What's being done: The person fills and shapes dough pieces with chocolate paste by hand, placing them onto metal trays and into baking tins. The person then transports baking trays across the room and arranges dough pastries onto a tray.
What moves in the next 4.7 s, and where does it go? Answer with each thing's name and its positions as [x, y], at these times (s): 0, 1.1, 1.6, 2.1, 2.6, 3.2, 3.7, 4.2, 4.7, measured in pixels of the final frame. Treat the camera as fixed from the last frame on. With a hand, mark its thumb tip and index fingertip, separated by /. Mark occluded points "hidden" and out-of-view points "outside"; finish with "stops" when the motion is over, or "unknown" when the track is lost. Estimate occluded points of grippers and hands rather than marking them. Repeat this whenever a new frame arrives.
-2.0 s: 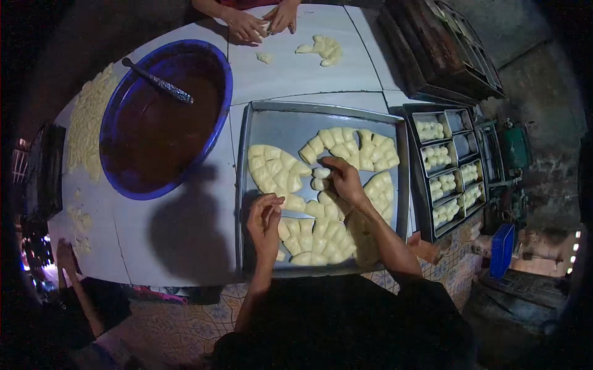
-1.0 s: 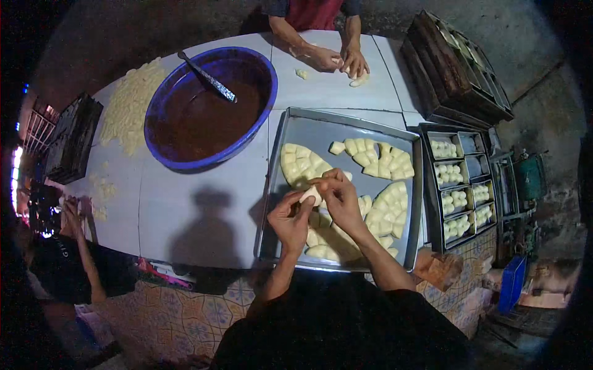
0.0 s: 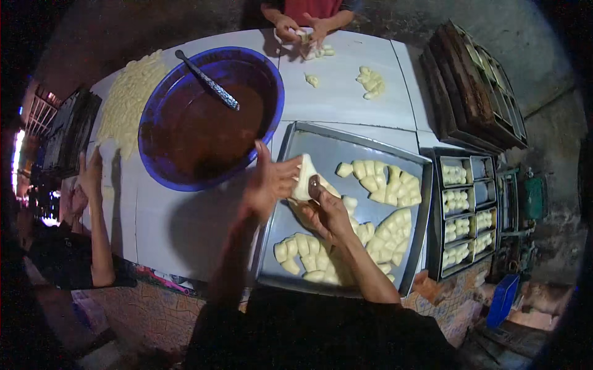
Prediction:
pale dough piece: [305, 179] [341, 246] [349, 232] [356, 218] stops
pale dough piece: [345, 169] [345, 169] [339, 170] [313, 243] [310, 228] [280, 185] [320, 241] [337, 267] [357, 209]
left hand: [246, 145]/[284, 153] [336, 249]/[334, 230] [311, 227]/[313, 218] [305, 232]/[306, 222] [227, 217]/[296, 195] [240, 143]/[282, 158] [313, 235]/[309, 221] [326, 252]/[320, 222] [280, 232]/[279, 226]
right hand: [315, 196]/[304, 184] [341, 243]/[339, 223] [345, 177]/[343, 161] [312, 231]/[309, 217] [330, 248]/[307, 190] [310, 197]/[302, 183] [324, 228]/[325, 219] [333, 247]/[326, 229] [363, 211]/[358, 195]

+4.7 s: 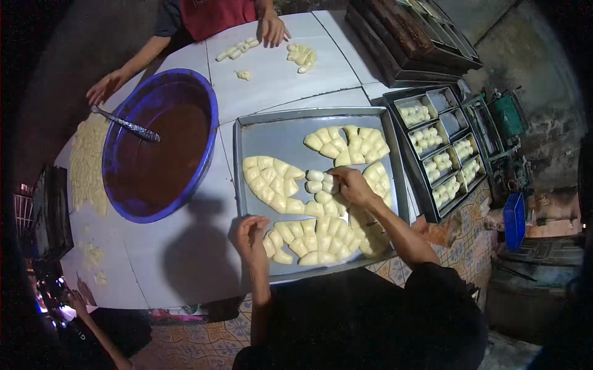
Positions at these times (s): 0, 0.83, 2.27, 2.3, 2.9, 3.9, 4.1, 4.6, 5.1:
small filled dough roll: [315, 175] [375, 148] hidden hidden hidden hidden hidden hidden hidden
small filled dough roll: [314, 186] [379, 166] hidden hidden hidden hidden hidden hidden hidden
pale dough piece: [329, 187] [392, 166] hidden hidden hidden hidden hidden hidden hidden
pale dough piece: [329, 177] [381, 148] hidden hidden hidden hidden hidden hidden hidden
pale dough piece: hidden hidden [325, 183] [326, 176] [292, 212] [263, 189] [277, 202] [313, 222] [318, 175]
left hand: [262, 222]/[260, 217] [284, 214]/[284, 209] [300, 222]/[291, 211] [298, 224]/[290, 212] [281, 210]/[283, 200] [242, 185]/[254, 174] [279, 208]/[272, 190] [312, 216]/[303, 207] [320, 214]/[314, 192]
right hand: [339, 179]/[329, 164] [389, 140]/[374, 137] [322, 187]/[321, 181] [324, 178]/[324, 171] [283, 213]/[273, 192] [276, 191]/[271, 183] [291, 210]/[284, 197] [313, 204]/[311, 191] [341, 188]/[338, 166]

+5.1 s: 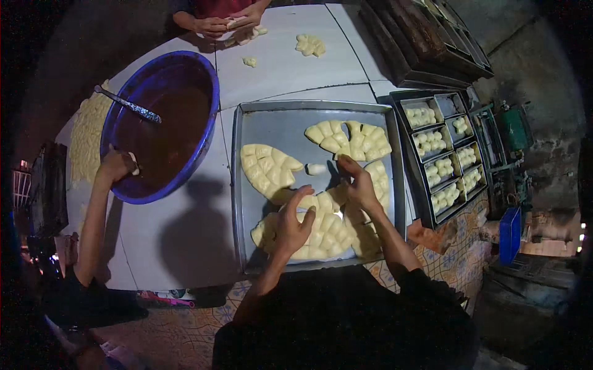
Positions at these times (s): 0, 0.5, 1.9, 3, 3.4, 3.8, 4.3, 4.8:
pale dough piece: [343, 155] [401, 179] [233, 166] [301, 211] [304, 216] [309, 215] [314, 169] [314, 169]
left hand: [313, 208]/[309, 185] [340, 207]/[332, 183] [196, 138]/[237, 148] [294, 230]/[277, 205] [303, 221]/[298, 213] [303, 214]/[296, 205] [269, 209]/[265, 198] [334, 210]/[333, 185]
right hand: [337, 183]/[336, 160] [394, 189]/[400, 167] [276, 170]/[268, 158] [312, 218]/[305, 206] [310, 214]/[307, 203] [305, 207]/[298, 190] [332, 162]/[324, 147] [402, 198]/[404, 183]

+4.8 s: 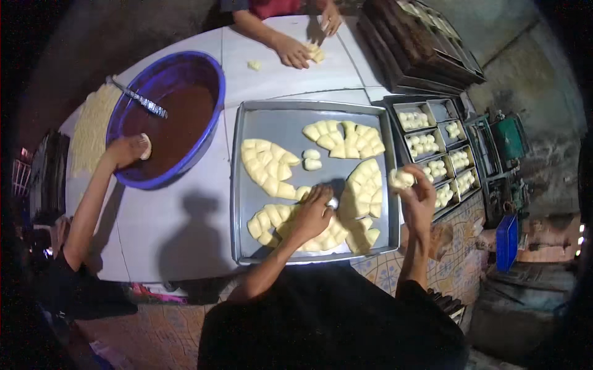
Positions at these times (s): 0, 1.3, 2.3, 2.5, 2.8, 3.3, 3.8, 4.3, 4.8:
pale dough piece: [400, 179] [207, 131] [309, 209] [315, 207] [328, 168] stops
pale dough piece: hidden hidden hidden hidden hidden [389, 188] [303, 195] [288, 195] [228, 116]
left hand: [330, 205]/[330, 181] [202, 110]/[212, 129] [308, 205]/[304, 200] [312, 208]/[305, 189] [292, 197]/[289, 179] [307, 207]/[311, 181] [295, 190]/[290, 175] [283, 195]/[281, 191] [171, 126]/[212, 112]
right hand: [395, 188]/[397, 173] [280, 170]/[281, 143] [311, 200]/[312, 179] [318, 205]/[310, 184] [339, 178]/[339, 151] [383, 186]/[382, 180] [328, 203]/[318, 169] [294, 188]/[290, 175] [289, 187]/[283, 140]

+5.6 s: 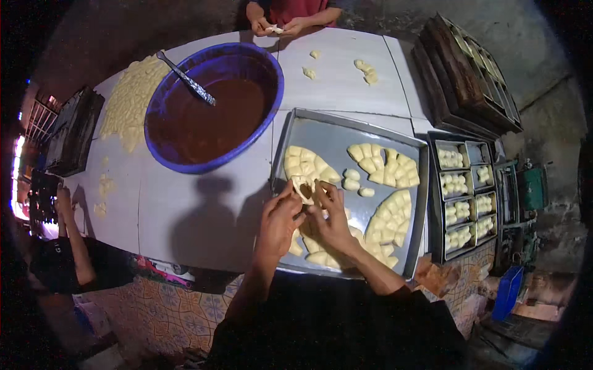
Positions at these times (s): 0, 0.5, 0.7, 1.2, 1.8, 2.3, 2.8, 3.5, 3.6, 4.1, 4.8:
pale dough piece: [351, 174] [351, 174] [351, 174] [351, 174] [371, 185] [386, 194] hidden hidden hidden hidden hidden
pale dough piece: [351, 184] [351, 184] [351, 184] [351, 184] [351, 184] [392, 212] hidden hidden hidden hidden hidden
pale dough piece: [366, 192] [366, 192] [366, 192] hidden hidden [396, 212] hidden hidden hidden hidden hidden
pale dough piece: [304, 190] [333, 220] [337, 225] [362, 183] [379, 189] [393, 193] hidden hidden hidden hidden hidden
pale dough piece: hidden hidden hidden hidden hidden hidden hidden [349, 211] [336, 210] [423, 212] [324, 223]
left hand: [288, 191]/[296, 181] [330, 215]/[331, 215] [339, 221]/[335, 208] [351, 194]/[356, 164] [331, 201]/[333, 173] [334, 214]/[335, 205] [366, 221]/[364, 217] [302, 218]/[303, 202] [313, 218]/[316, 196] [336, 212]/[333, 194] [323, 222]/[323, 217]
right hand: [315, 202]/[310, 189] [336, 220]/[335, 209] [343, 215]/[344, 197] [364, 195]/[364, 174] [346, 207]/[348, 179] [403, 183]/[391, 182] [477, 168]/[476, 169] [365, 212]/[361, 201] [341, 209]/[339, 199] [410, 224]/[423, 202] [330, 214]/[327, 203]

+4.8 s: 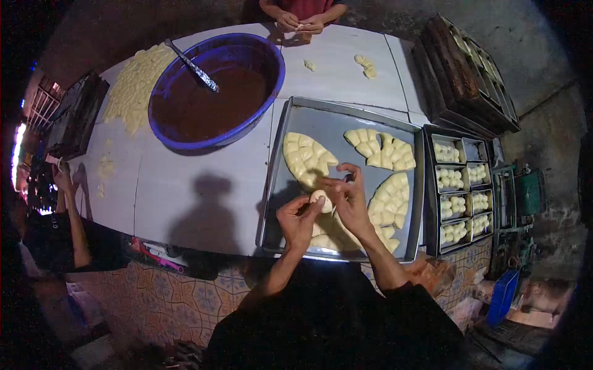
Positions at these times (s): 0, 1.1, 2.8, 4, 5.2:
pale dough piece: [321, 201] [301, 164] [351, 180] stops
pale dough piece: hidden hidden [383, 152] [272, 104] [324, 206]
left hand: [320, 201]/[320, 197] [273, 141]/[297, 147] [325, 170]/[319, 147] [240, 94]/[267, 98] [328, 199]/[326, 198]
right hand: [327, 191]/[324, 181] [318, 165]/[308, 163] [370, 160]/[376, 144] [326, 192]/[326, 148] [329, 203]/[327, 199]

